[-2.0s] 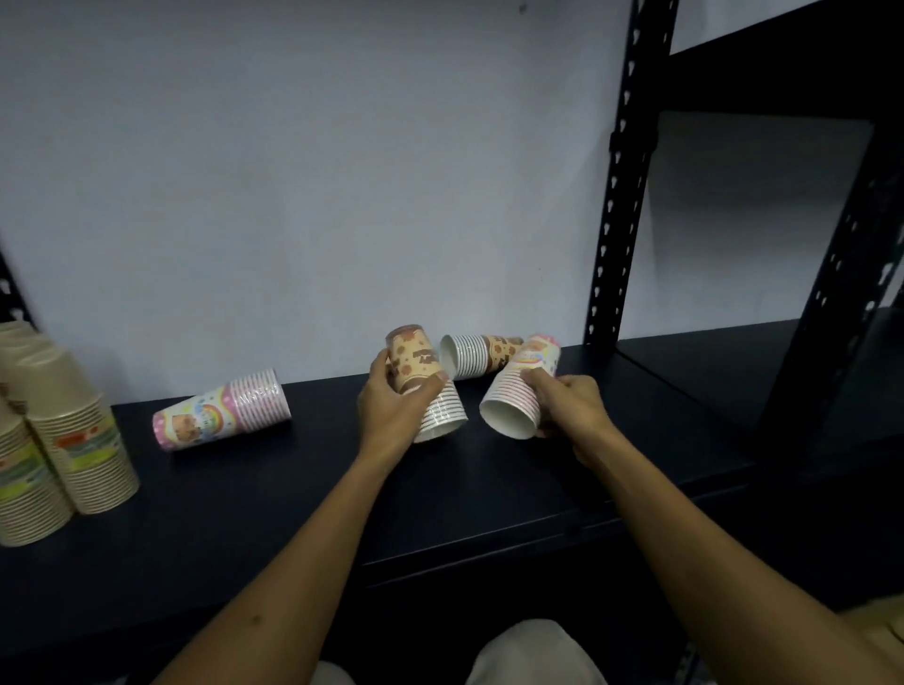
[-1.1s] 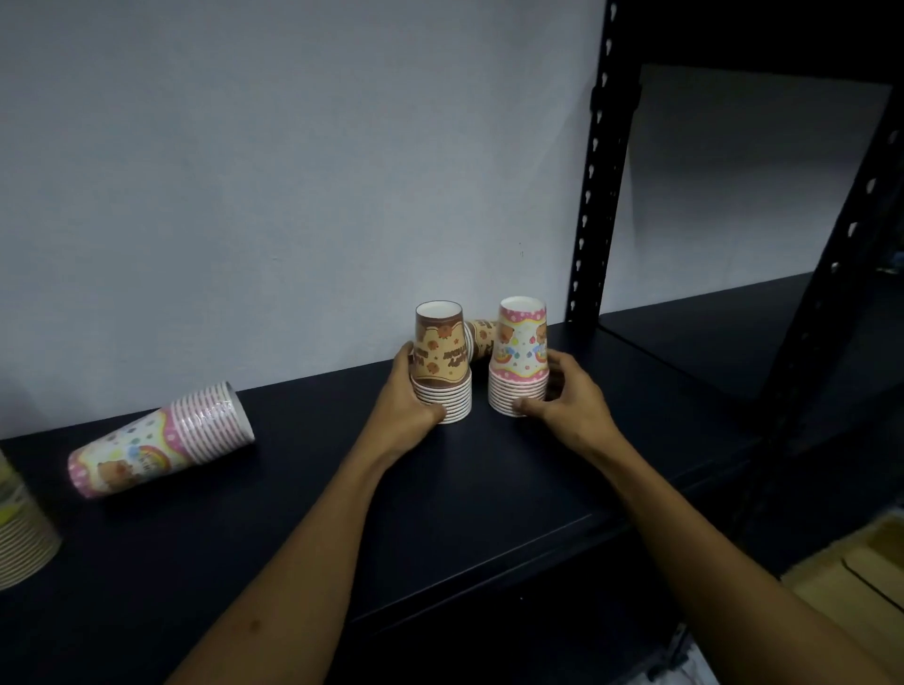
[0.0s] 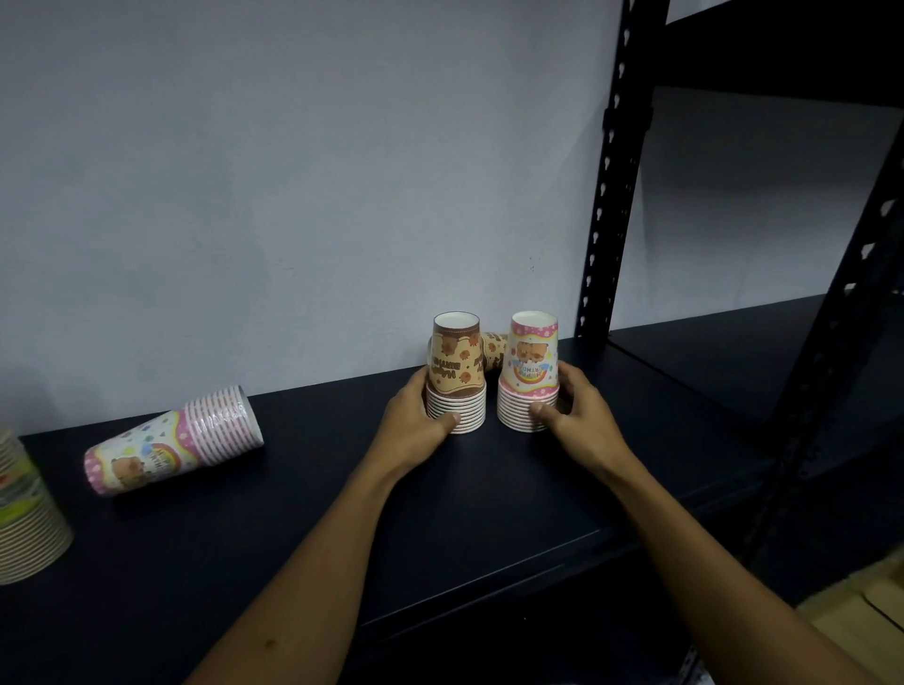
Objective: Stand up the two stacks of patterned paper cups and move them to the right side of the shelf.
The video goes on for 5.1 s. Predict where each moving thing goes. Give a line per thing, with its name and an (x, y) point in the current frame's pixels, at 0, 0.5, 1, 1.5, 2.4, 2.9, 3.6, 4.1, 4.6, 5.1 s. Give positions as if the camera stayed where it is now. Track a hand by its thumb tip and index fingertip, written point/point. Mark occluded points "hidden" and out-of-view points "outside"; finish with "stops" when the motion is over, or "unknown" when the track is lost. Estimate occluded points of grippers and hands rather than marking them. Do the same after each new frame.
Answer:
brown patterned paper cup stack: (456, 371) (461, 372) (464, 373) (526, 373) (585, 356) (586, 356) (587, 356) (588, 354) stops
pink patterned paper cup stack: (530, 370) (530, 371) (530, 372) (602, 376) (668, 354) stops
left hand: (462, 418)/(445, 367) (464, 417)/(443, 365) (467, 418)/(445, 372) (533, 415)/(518, 375) (593, 388)/(580, 353) (598, 389)/(579, 353) (597, 391)/(583, 354) (586, 398)/(556, 355) (556, 428)/(537, 409) (400, 479)/(383, 454)
right hand: (531, 407)/(545, 360) (527, 403)/(546, 361) (527, 404)/(544, 362) (595, 409)/(614, 368) (663, 388)/(671, 352) (657, 391)/(678, 359) (658, 392)/(677, 359) (655, 401)/(674, 370) (665, 433)/(679, 447) (482, 456)/(496, 463)

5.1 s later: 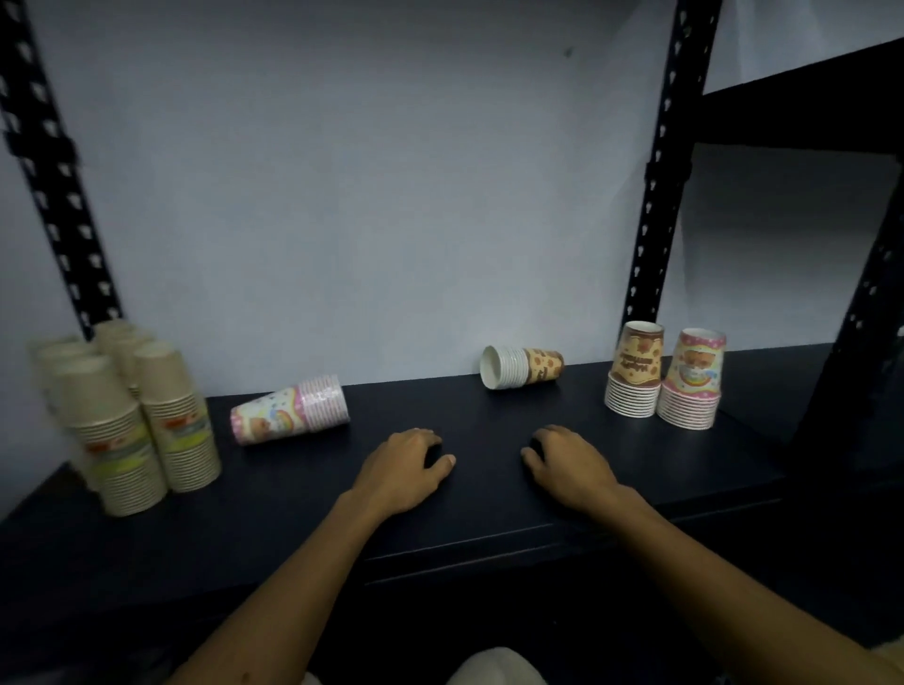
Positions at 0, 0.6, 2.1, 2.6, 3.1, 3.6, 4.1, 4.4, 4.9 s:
pink patterned paper cup stack: (291, 411) (297, 412) (574, 381) (576, 380) (577, 382) (577, 382) (574, 382) (599, 387) (684, 405)
brown patterned paper cup stack: (521, 367) (521, 367) (523, 365) (509, 353) (503, 369) (519, 376) (522, 376) (544, 381) (620, 394)
left hand: (456, 453)/(442, 436) (305, 469)/(279, 473) (523, 386)/(512, 332) (514, 386)/(487, 354) (516, 402)/(481, 356) (520, 411)/(511, 369) (528, 408)/(513, 368) (550, 415)/(534, 372) (624, 429)/(610, 385)
right hand: (523, 445)/(534, 454) (314, 434)/(298, 375) (565, 407)/(587, 377) (563, 408)/(587, 376) (562, 411)/(588, 378) (564, 413)/(581, 379) (566, 416)/(587, 380) (591, 424)/(616, 388) (672, 444)/(707, 410)

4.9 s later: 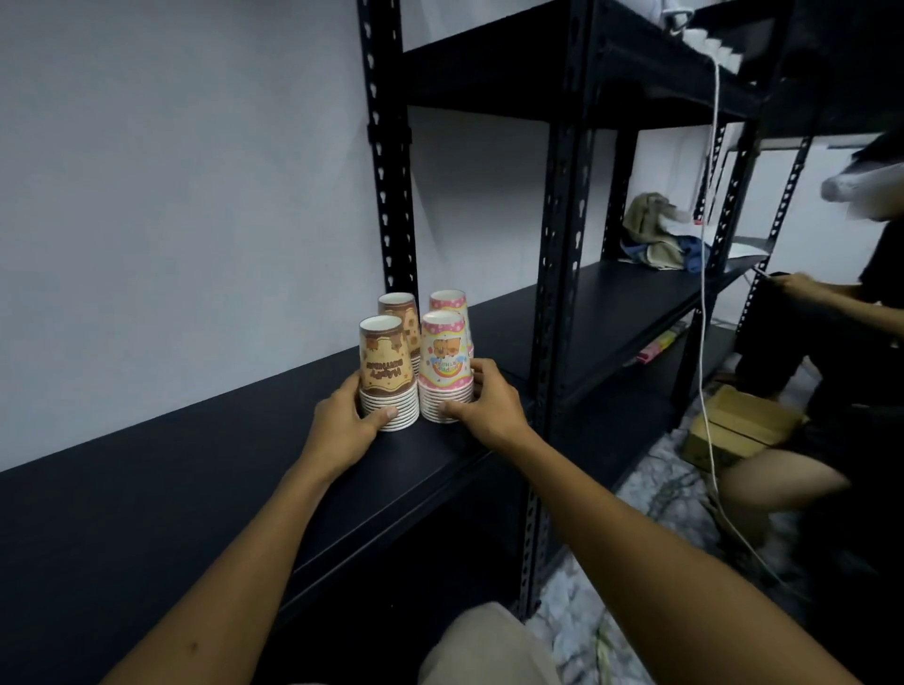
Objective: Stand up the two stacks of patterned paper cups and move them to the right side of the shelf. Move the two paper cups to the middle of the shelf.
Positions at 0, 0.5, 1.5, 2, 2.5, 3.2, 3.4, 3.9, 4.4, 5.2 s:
brown patterned paper cup stack: (387, 373) (404, 368) stops
left hand: (394, 409)/(375, 367) (416, 410)/(382, 381) (400, 412)/(384, 405) (393, 417)/(379, 422) (370, 456)/(356, 433) outside outside outside outside outside
right hand: (440, 408)/(463, 366) (452, 403)/(479, 370) (453, 406)/(482, 367) (461, 409)/(490, 385) (454, 448)/(465, 465) (128, 583)/(138, 586) outside outside outside outside

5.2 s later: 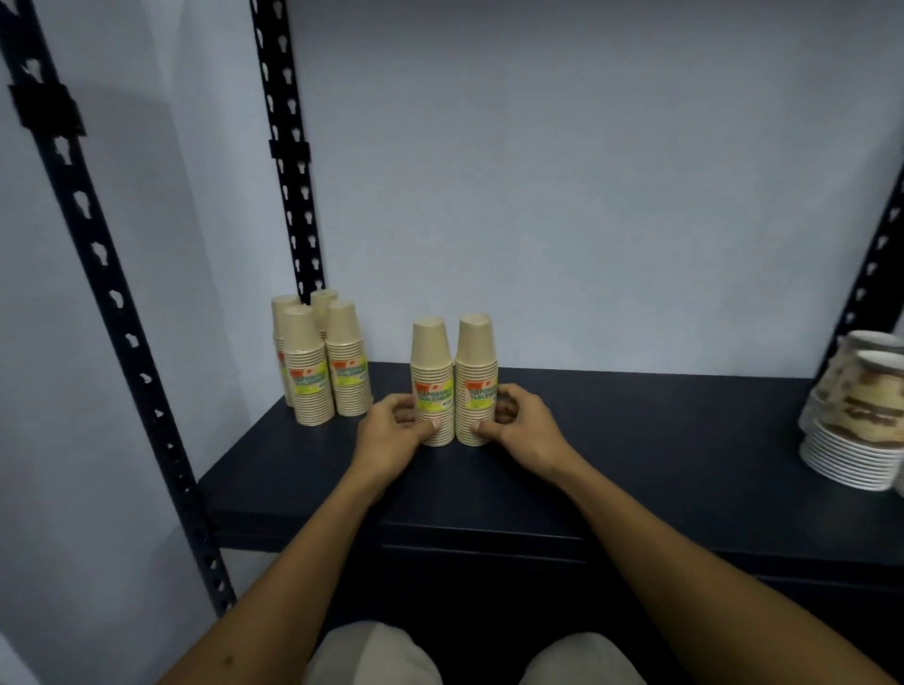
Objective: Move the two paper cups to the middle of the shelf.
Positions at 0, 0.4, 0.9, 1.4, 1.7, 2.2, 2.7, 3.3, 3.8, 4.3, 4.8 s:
beige paper cup stack with label: (432, 381) (518, 381) (525, 379) (518, 365) (509, 349) (506, 344) stops
beige paper cup stack with label: (476, 380) (564, 382) (571, 380) (561, 366) (546, 349) (543, 345) stops
left hand: (441, 424)/(422, 402) (519, 424)/(504, 398) (527, 421)/(512, 395) (518, 404)/(504, 381) (508, 387)/(496, 368) (510, 390)/(499, 361) (506, 387)/(493, 364) (505, 388)/(493, 365) (499, 394)/(477, 364) (459, 428)/(443, 412) (335, 445)/(311, 453)
right hand: (472, 429)/(480, 393) (552, 432)/(567, 399) (558, 428)/(576, 396) (544, 410)/(567, 383) (532, 389)/(555, 367) (539, 390)/(553, 366) (535, 391)/(551, 367) (535, 391)/(550, 367) (537, 397)/(562, 370) (503, 434)/(512, 435) (387, 438)/(398, 439)

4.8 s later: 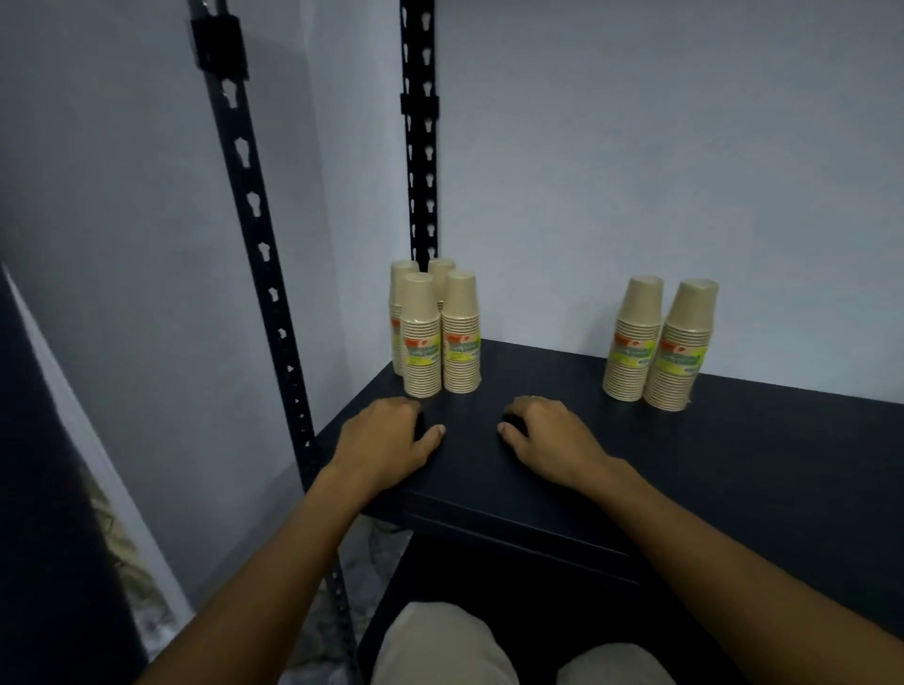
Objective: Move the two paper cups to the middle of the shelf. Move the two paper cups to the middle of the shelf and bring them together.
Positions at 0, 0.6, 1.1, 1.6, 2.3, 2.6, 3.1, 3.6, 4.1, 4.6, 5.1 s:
beige paper cup stack with label: (421, 335) (420, 334) (440, 339) (562, 356) (643, 361) stops
beige paper cup stack with label: (460, 331) (460, 329) (481, 337) (610, 361) (695, 369) stops
left hand: (445, 424)/(418, 427) (427, 384)/(407, 372) (448, 380)/(438, 357) (565, 399)/(554, 375) (638, 407)/(624, 373) (640, 405)/(621, 376) (633, 417)/(619, 377) (632, 415)/(618, 382) (631, 414)/(618, 382) (631, 416)/(617, 381) (589, 425)/(577, 399)
right hand: (498, 424)/(507, 427) (451, 382)/(470, 347) (476, 383)/(488, 351) (600, 411)/(613, 376) (677, 418)/(700, 385) (676, 411)/(701, 381) (685, 421)/(701, 384) (685, 423)/(699, 391) (685, 423)/(699, 393) (684, 424)/(700, 392) (704, 453)/(715, 454)

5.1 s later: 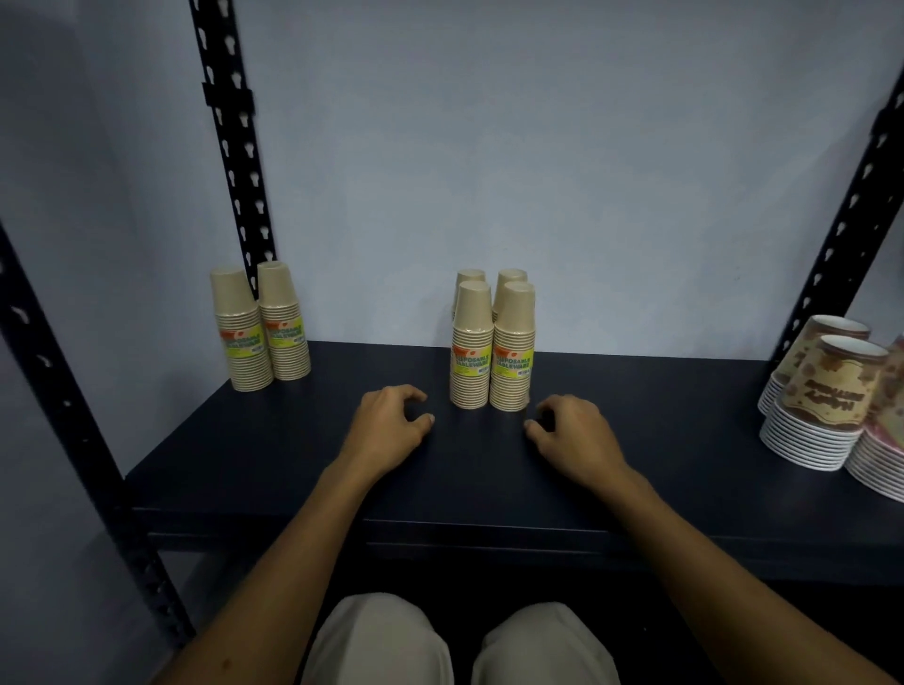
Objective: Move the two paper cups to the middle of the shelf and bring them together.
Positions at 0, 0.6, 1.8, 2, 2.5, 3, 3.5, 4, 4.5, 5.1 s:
beige paper cup stack with label: (242, 329) (242, 329) (242, 329) (248, 331) (311, 357) (416, 374) (474, 369) stops
beige paper cup stack with label: (284, 321) (284, 321) (283, 321) (289, 325) (356, 355) (464, 376) (523, 371) (518, 365) stops
left hand: (432, 412)/(421, 389) (293, 433)/(279, 419) (261, 369)/(233, 341) (267, 374)/(239, 345) (328, 409)/(306, 369) (427, 431)/(407, 384) (486, 425)/(464, 378) (484, 416)/(460, 373) (477, 425)/(458, 383) (477, 427)/(457, 385)
right hand: (528, 420)/(539, 419) (375, 434)/(391, 432) (282, 368)/(292, 330) (287, 372)/(301, 333) (350, 404)/(366, 359) (459, 437)/(472, 384) (513, 429)/(528, 379) (510, 418)/(521, 373) (511, 424)/(522, 386) (511, 422)/(520, 386)

